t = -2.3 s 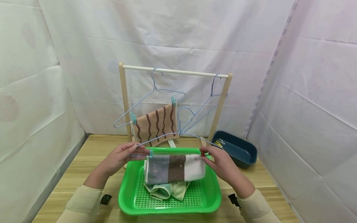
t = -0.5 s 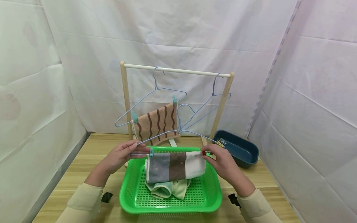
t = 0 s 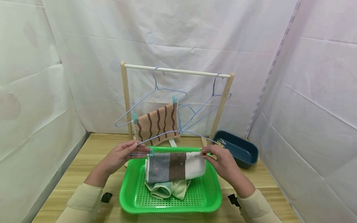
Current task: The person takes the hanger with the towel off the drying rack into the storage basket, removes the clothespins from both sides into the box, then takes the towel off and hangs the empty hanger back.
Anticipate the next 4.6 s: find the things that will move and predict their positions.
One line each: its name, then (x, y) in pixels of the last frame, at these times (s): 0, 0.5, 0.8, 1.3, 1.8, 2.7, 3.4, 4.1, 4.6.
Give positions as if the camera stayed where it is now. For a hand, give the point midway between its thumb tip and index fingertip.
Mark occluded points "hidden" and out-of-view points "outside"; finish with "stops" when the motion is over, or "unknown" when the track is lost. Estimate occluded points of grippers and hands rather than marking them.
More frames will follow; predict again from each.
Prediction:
red clothespin: (204, 153) (204, 152) (205, 153) (205, 153) (205, 152) (205, 150) (207, 148) (210, 147) (215, 142)
right hand: (203, 157) (203, 156) (204, 155) (205, 153) (205, 150) (206, 148) (209, 145) (211, 143) (213, 141)

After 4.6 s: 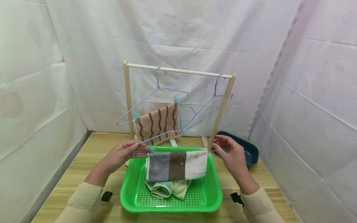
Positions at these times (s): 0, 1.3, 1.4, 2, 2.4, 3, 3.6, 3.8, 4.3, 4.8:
red clothespin: (216, 142) (233, 133) (232, 132) (228, 130) (225, 131) (221, 134) (219, 141) (219, 142) (219, 145) (219, 145)
right hand: (215, 142) (231, 131) (229, 131) (227, 129) (224, 131) (222, 136) (222, 145) stops

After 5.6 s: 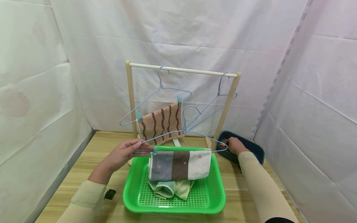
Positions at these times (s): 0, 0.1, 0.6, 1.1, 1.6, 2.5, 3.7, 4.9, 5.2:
gray, brown and white towel: (180, 165) (180, 165) (180, 165) (180, 165) (179, 165) (180, 164) (172, 170) stops
right hand: (228, 147) (228, 147) (228, 141) (230, 132) (227, 130) (205, 141) (157, 152) (154, 152) (154, 152)

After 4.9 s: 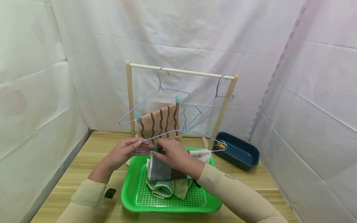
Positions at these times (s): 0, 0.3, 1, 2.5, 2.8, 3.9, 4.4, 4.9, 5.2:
gray, brown and white towel: (171, 171) (171, 171) (172, 170) (173, 171) (173, 171) (175, 169) (176, 169) stops
turquoise clothespin: (156, 149) (156, 149) (156, 147) (157, 146) (158, 146) (161, 143) (164, 143) (166, 144) (169, 144)
right hand: (153, 152) (153, 152) (154, 150) (156, 151) (157, 150) (158, 147) (161, 146) (164, 147) (166, 148)

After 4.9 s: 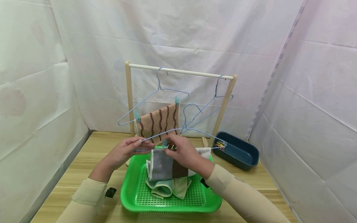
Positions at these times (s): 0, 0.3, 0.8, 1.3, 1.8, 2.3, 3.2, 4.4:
gray, brown and white towel: (176, 168) (177, 167) (178, 167) (178, 166) (179, 164) (179, 162) stops
turquoise clothespin: (165, 144) (168, 144) (170, 145) (173, 147) (178, 147) (186, 147) (203, 142) (229, 125)
right hand: (163, 147) (165, 148) (167, 147) (169, 149) (174, 146) (182, 146) (200, 141) (228, 126)

